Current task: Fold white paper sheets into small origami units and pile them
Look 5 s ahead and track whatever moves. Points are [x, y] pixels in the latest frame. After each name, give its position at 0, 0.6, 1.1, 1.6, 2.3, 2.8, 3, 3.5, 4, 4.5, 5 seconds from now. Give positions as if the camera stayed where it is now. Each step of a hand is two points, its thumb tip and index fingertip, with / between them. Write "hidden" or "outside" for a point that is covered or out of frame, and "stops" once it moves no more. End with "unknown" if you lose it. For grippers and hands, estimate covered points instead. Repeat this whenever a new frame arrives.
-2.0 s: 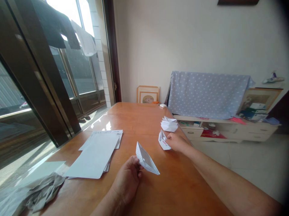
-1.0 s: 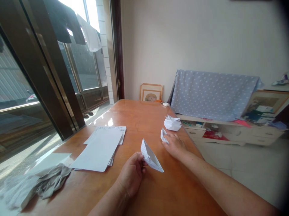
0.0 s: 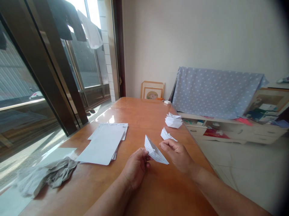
white folded paper boat: [155, 152] [170, 136] [175, 130] [171, 133] [166, 134] [161, 139] [162, 139] [164, 137] [167, 137] [163, 138] [165, 141]
white folded paper boat: [168, 136] [168, 136] [168, 136] [168, 136] [164, 137] [160, 141] [161, 141] [162, 139] [165, 139] [160, 139] [162, 145]
left hand: [149, 153]/[149, 153] [148, 150]/[146, 148] [157, 138]/[158, 141] [160, 130]/[162, 135] [159, 137]/[160, 139] [157, 139]/[159, 142] [157, 139]/[159, 142] [159, 138]/[162, 141] [164, 142]/[164, 142] [160, 144]/[162, 142] [157, 139]/[161, 142]
right hand: [163, 145]/[162, 149] [173, 135]/[172, 136] [177, 129]/[176, 131] [172, 130]/[172, 132] [172, 136]/[170, 136] [168, 145]/[165, 142] [168, 145]/[165, 141] [169, 144]/[165, 139] [172, 142]/[167, 138] [168, 146]/[165, 139] [166, 143]/[165, 142]

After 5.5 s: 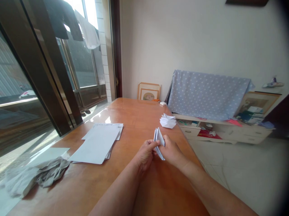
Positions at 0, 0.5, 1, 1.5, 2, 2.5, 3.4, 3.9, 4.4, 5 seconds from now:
white folded paper boat: [160, 142] [161, 143] [161, 142] [167, 131] [167, 128] [166, 128] [167, 127] stops
white folded paper boat: [158, 145] [159, 146] [160, 145] [166, 133] [166, 131] [165, 130] [166, 129] [166, 129] stops
right hand: [159, 143]/[163, 145] [162, 144]/[163, 144] [163, 142]/[162, 141] [168, 131]/[168, 132] [168, 127]/[168, 128] [168, 128]/[168, 128] [172, 125]/[173, 127] [172, 124]/[173, 128] [174, 126]/[174, 130] [163, 148]/[163, 149]

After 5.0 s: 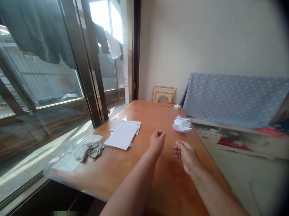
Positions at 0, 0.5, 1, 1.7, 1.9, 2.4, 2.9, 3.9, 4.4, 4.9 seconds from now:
white paper sheet with red heading: [122, 135] [122, 135] [124, 135] [126, 134] [142, 140] [163, 152] [169, 142] [159, 145] [159, 147] [165, 153]
left hand: [164, 134]/[164, 135] [133, 150]/[129, 143] [125, 144]/[121, 148] [132, 141]/[130, 143] [148, 152]/[146, 153] [153, 136]/[153, 139] unknown
right hand: [177, 142]/[176, 144] [175, 146]/[175, 146] [174, 147]/[173, 148] [172, 147]/[171, 147] [167, 154]/[166, 141] [174, 152]/[169, 148] [180, 141]/[177, 139] [176, 154]/[170, 138] [177, 156]/[167, 150] [176, 159]/[177, 163]

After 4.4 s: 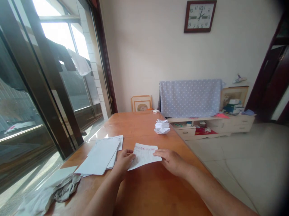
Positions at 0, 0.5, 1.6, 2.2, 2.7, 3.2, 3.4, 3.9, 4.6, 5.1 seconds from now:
white paper sheet with red heading: [145, 156] [151, 160] [152, 157] stops
left hand: [136, 155]/[134, 153] [144, 157]/[145, 161] [153, 166]/[159, 162] [159, 177]/[160, 160] [159, 178]/[159, 162] stops
right hand: [163, 159]/[152, 156] [162, 162]/[164, 166] [163, 155]/[165, 156] [162, 155]/[164, 154] [162, 156]/[162, 155] [163, 155]/[162, 154] [162, 154]/[162, 154] [162, 155]/[162, 155] [162, 155]/[163, 156] [163, 155]/[164, 157]

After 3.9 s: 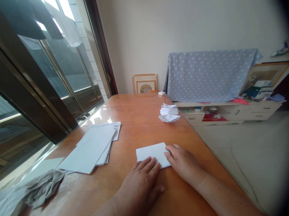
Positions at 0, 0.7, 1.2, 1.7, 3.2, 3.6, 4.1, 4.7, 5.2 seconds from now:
left hand: [164, 190]/[163, 165] [165, 190]/[164, 166] [164, 190]/[164, 167] [165, 192]/[164, 167] [179, 209]/[169, 169] [171, 208]/[165, 173] [154, 213]/[150, 185] [148, 187]/[146, 182] [154, 174]/[149, 179]
right hand: [167, 153]/[166, 151] [167, 153]/[168, 153] [168, 153]/[169, 155] [168, 153]/[169, 154] [167, 163]/[170, 141] unknown

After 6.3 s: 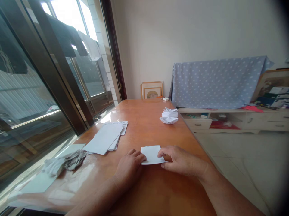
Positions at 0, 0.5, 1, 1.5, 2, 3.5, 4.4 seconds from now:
left hand: [140, 165]/[145, 165] [142, 154]/[141, 152] [142, 157]/[145, 154] [145, 163]/[149, 157] [146, 164]/[149, 157] [143, 158]/[145, 159] [144, 156]/[145, 156]
right hand: [166, 166]/[160, 160] [157, 150]/[156, 151] [157, 153]/[159, 151] [158, 152]/[159, 147] [158, 152]/[155, 150] stops

